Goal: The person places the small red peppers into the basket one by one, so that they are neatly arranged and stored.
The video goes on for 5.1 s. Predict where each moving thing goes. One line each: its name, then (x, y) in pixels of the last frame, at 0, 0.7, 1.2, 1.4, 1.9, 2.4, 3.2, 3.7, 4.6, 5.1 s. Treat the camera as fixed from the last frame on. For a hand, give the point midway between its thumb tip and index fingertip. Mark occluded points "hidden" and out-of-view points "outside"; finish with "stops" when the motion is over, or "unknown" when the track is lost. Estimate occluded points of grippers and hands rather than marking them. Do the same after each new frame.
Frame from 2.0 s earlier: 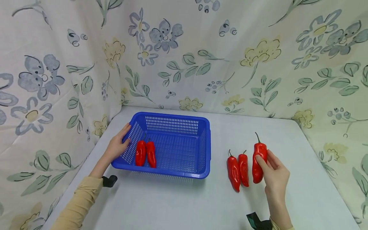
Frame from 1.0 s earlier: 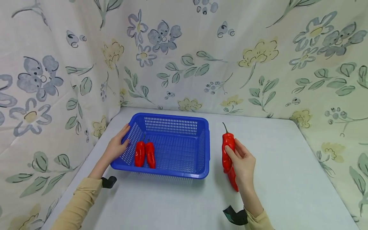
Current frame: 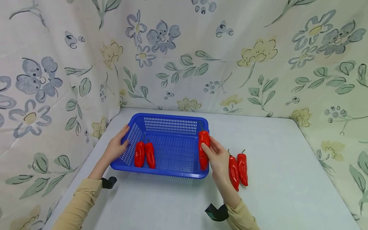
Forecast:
small red pepper: (204, 149) (185, 149) (172, 148) (169, 149) (161, 151) (160, 154) stops
right hand: (207, 141) (187, 139) (174, 139) (170, 140) (162, 143) (161, 146) (163, 146) (164, 142) (180, 141) (199, 138)

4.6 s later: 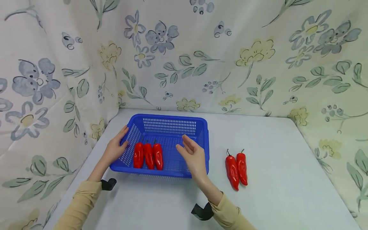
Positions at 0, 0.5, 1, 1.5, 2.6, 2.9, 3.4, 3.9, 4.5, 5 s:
small red pepper: (242, 168) (242, 168) (242, 168) (242, 168) (241, 168) (240, 167) (241, 167) (244, 164) (243, 159) (242, 152)
right hand: (180, 141) (199, 138) (221, 140) (242, 142) (246, 163) (244, 163) (244, 163) (249, 159) (249, 152) (247, 146)

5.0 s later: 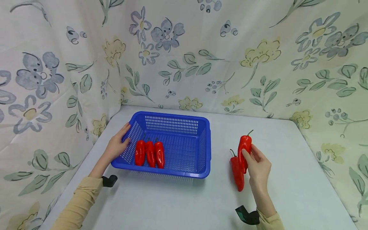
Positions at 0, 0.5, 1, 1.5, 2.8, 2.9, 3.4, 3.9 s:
small red pepper: (244, 153) (229, 150) (210, 146) (188, 146) (168, 149) (168, 150) (167, 154) (169, 155)
right hand: (250, 147) (234, 143) (214, 140) (191, 140) (168, 145) (169, 146) (168, 151) (171, 149)

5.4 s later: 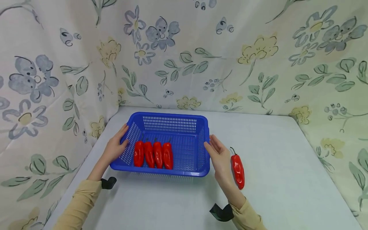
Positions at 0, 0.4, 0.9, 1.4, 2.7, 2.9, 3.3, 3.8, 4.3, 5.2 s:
small red pepper: (238, 171) (238, 171) (238, 171) (237, 171) (235, 169) (235, 167) (234, 161) (227, 156) (212, 150) (187, 148)
right hand: (210, 140) (228, 142) (243, 149) (242, 162) (239, 163) (239, 160) (238, 154) (231, 147) (215, 141) (189, 140)

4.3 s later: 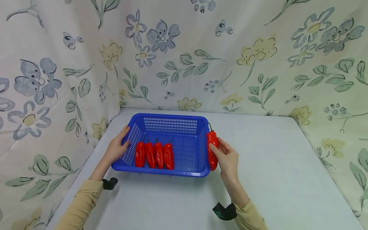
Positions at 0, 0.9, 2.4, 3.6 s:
small red pepper: (212, 150) (187, 149) (179, 156) (179, 156)
right hand: (215, 142) (189, 140) (180, 152) (196, 144)

